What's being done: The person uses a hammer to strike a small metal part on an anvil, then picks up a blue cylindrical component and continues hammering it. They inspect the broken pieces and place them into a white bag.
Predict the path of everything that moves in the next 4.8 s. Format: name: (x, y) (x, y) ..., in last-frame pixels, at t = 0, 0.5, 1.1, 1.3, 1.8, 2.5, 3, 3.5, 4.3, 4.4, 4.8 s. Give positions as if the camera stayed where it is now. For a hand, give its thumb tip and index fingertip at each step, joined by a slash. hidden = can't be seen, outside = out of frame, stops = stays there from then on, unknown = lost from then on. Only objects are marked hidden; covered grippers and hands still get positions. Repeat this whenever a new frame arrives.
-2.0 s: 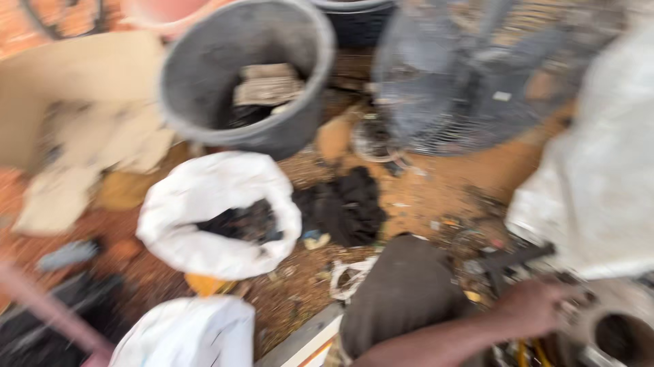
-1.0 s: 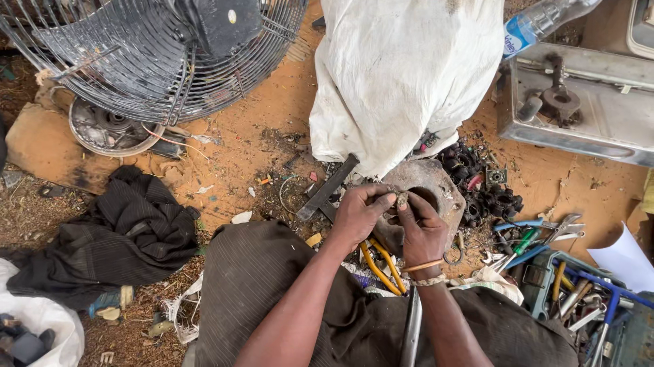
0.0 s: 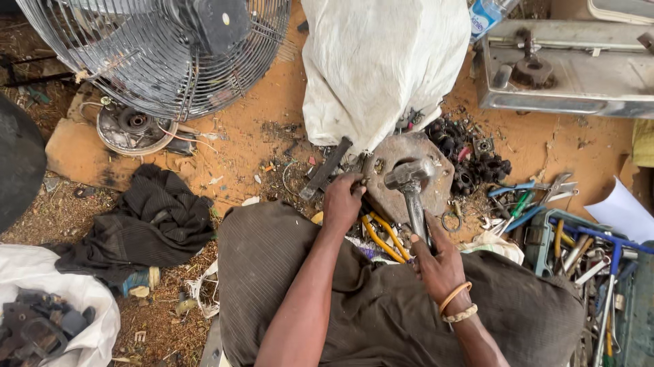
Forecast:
steel hammer: (418, 222) (406, 212) (408, 221) (396, 223) (406, 223) (416, 248) (423, 277) (423, 277) (415, 271) (414, 275) (421, 272)
small metal part: (364, 179) (361, 186) (366, 181) (359, 186) (361, 183) (359, 177) (378, 177) stops
left hand: (363, 188)/(360, 174) (362, 189)/(359, 182) (364, 186)/(361, 175) (359, 189)/(360, 181) (358, 187)/(359, 177) (359, 182)/(359, 172) (376, 179)/(378, 179) (329, 151)/(330, 148) (295, 151)/(293, 151) (297, 152)/(294, 148) (292, 165)/(292, 155)
right hand: (413, 238)/(428, 215) (404, 233)/(423, 204) (406, 244)/(424, 216) (397, 243)/(409, 213) (405, 248)/(420, 221) (413, 257)/(420, 234) (410, 212)/(419, 191) (388, 178)/(393, 178) (425, 298)/(431, 285) (425, 320)/(431, 308) (481, 263)/(482, 253)

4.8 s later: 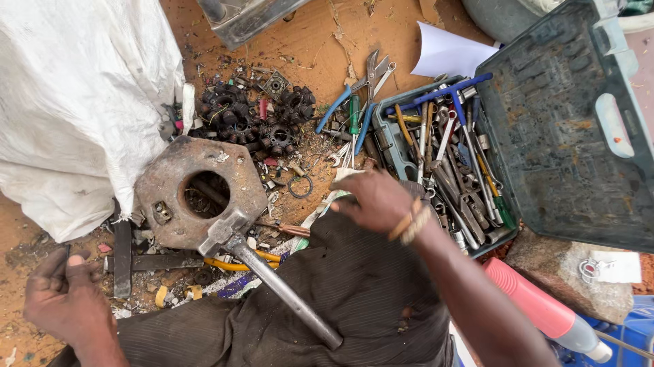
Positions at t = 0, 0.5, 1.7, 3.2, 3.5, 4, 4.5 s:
steel hammer: (269, 278) (269, 278) (269, 278) (285, 257) (285, 258) (285, 261) (288, 255)
rusty metal punch: hidden (361, 181) hidden (172, 195) (182, 187) (192, 184) (213, 181)
left hand: (79, 261)/(69, 253) (89, 260)/(82, 256) (131, 241)/(119, 230) (142, 207)/(133, 195) (158, 199)/(148, 186) (175, 200)/(161, 182) (187, 199)/(175, 176)
right hand: (335, 209)/(337, 192) (392, 183)/(382, 197) (363, 162)/(377, 152) (275, 273)/(286, 254) (273, 275)/(285, 252) (269, 277)/(285, 254) (279, 266)/(282, 257)

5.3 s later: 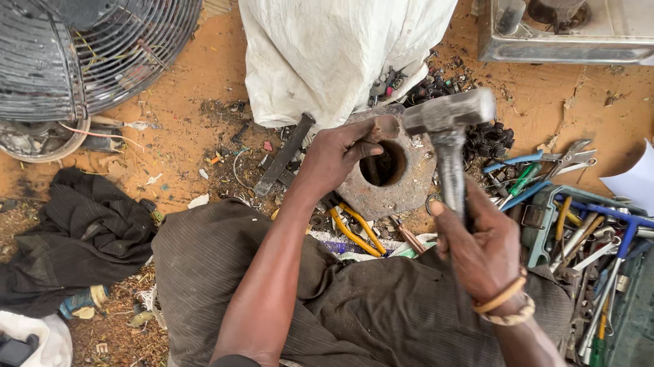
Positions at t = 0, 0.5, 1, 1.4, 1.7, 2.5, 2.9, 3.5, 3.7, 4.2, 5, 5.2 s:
steel hammer: (453, 183) (475, 180) (493, 167) (460, 172) outside (419, 265) (418, 281) (418, 281) (418, 281) (413, 256) (375, 236) (393, 235)
small metal part: (330, 156) (330, 156) (330, 156) (330, 156) (330, 156) (330, 156) (359, 201) (415, 287) (412, 263) (345, 177) stops
rusty metal punch: (376, 133) (371, 128) (373, 127) (372, 126) (371, 121) (304, 147) (275, 159) stops
left hand: (379, 150)/(375, 121) (377, 145)/(373, 117) (376, 146)/(373, 117) (376, 145)/(370, 121) (378, 141)/(371, 113) (280, 134)/(271, 124) (334, 183)/(339, 170) (403, 308)/(410, 282) (396, 271)/(398, 256) (334, 183)/(337, 171) (340, 182)/(328, 172) (340, 185)/(325, 175)
right hand: (441, 205)/(458, 170) (460, 203)/(478, 178) (478, 198)/(502, 158) (459, 185)/(470, 155) (588, 142)/(643, 89) (412, 257)/(416, 238) (392, 350)/(387, 338) (436, 294)/(434, 278) (427, 273)/(429, 254) (408, 248)/(405, 237) (381, 244)/(401, 218) (393, 247)/(419, 217)

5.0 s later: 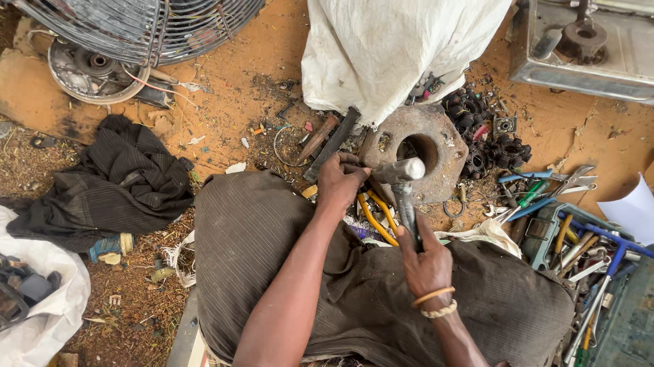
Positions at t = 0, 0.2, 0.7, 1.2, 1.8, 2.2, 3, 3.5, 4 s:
steel hammer: (408, 219) (432, 215) (446, 218) (434, 214) (421, 208) (421, 209) (424, 225) (427, 237) (427, 237)
small metal part: (370, 170) (372, 168) (378, 170) (374, 170) (375, 171) (375, 169) (355, 156) (412, 226) hidden
left hand: (369, 172)/(359, 161) (370, 174)/(356, 163) (369, 175)/(357, 165) (369, 171)/(355, 163) (371, 172)/(355, 163) (367, 173)/(353, 162) (348, 156)/(354, 150) (353, 155)/(358, 154) (365, 191)/(370, 180)
right hand: (405, 231)/(424, 211) (422, 232)/(447, 209) (425, 231)/(451, 206) (423, 225)/(449, 200) (419, 230)/(439, 203) (412, 228)/(424, 205) (375, 168)/(378, 161) (423, 213)/(415, 211) (396, 238)/(401, 230)

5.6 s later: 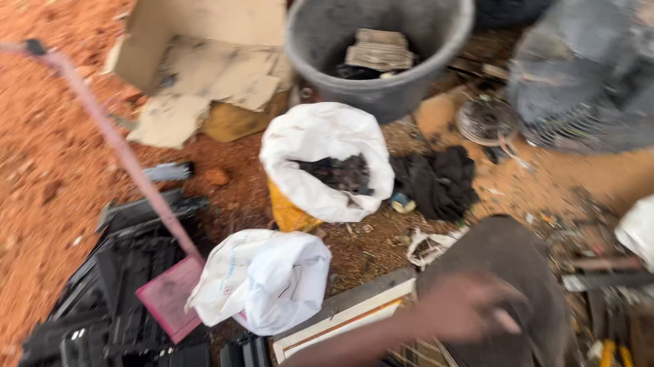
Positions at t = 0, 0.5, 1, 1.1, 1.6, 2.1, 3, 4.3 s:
left hand: (498, 309)/(510, 288) (525, 334)/(541, 320) outside outside outside outside outside outside

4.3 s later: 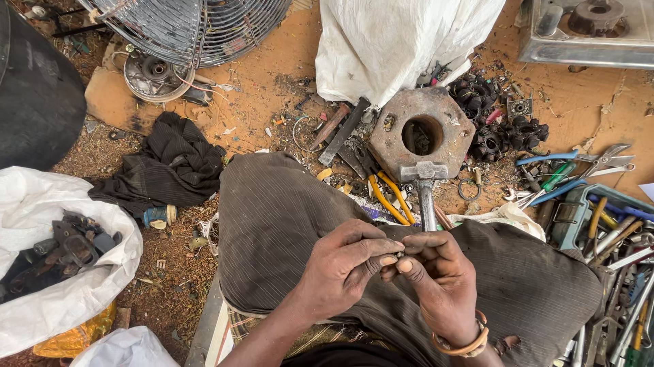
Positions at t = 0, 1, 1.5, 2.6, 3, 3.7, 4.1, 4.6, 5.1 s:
small metal part: (401, 254) (400, 257) (415, 264) (381, 226) hidden hidden hidden hidden hidden
left hand: (387, 257)/(396, 243) (390, 248)/(398, 255) (410, 256)/(414, 254) (374, 238)/(376, 215) (372, 272)/(379, 256) (394, 299)/(405, 273) (379, 270)/(392, 250) (359, 261)/(371, 235) (375, 251)/(393, 261)
right hand: (406, 262)/(407, 246) (415, 267)/(403, 255) (404, 280)/(424, 257) (428, 288)/(408, 273) (412, 267)/(398, 269) (476, 354)/(484, 342) outside (452, 307)/(444, 297) (454, 279)/(418, 240)

